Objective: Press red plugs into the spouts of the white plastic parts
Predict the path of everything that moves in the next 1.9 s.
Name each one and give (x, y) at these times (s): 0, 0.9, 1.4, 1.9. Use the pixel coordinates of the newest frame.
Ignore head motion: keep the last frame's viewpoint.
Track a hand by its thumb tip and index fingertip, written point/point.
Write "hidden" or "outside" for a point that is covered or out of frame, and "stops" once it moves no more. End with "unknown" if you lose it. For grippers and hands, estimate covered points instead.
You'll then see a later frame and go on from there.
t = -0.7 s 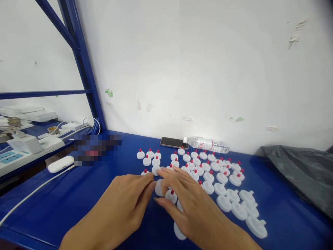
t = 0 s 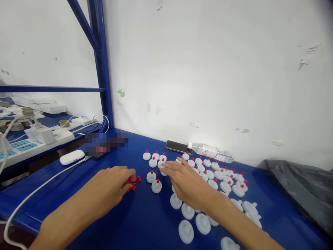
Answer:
left hand: (127, 182)/(128, 188) (161, 186)/(167, 190) (164, 184)/(170, 182) (166, 182)/(165, 187)
right hand: (173, 175)/(159, 172) (177, 193)/(168, 182) (178, 193)/(171, 182) (178, 195)/(174, 174)

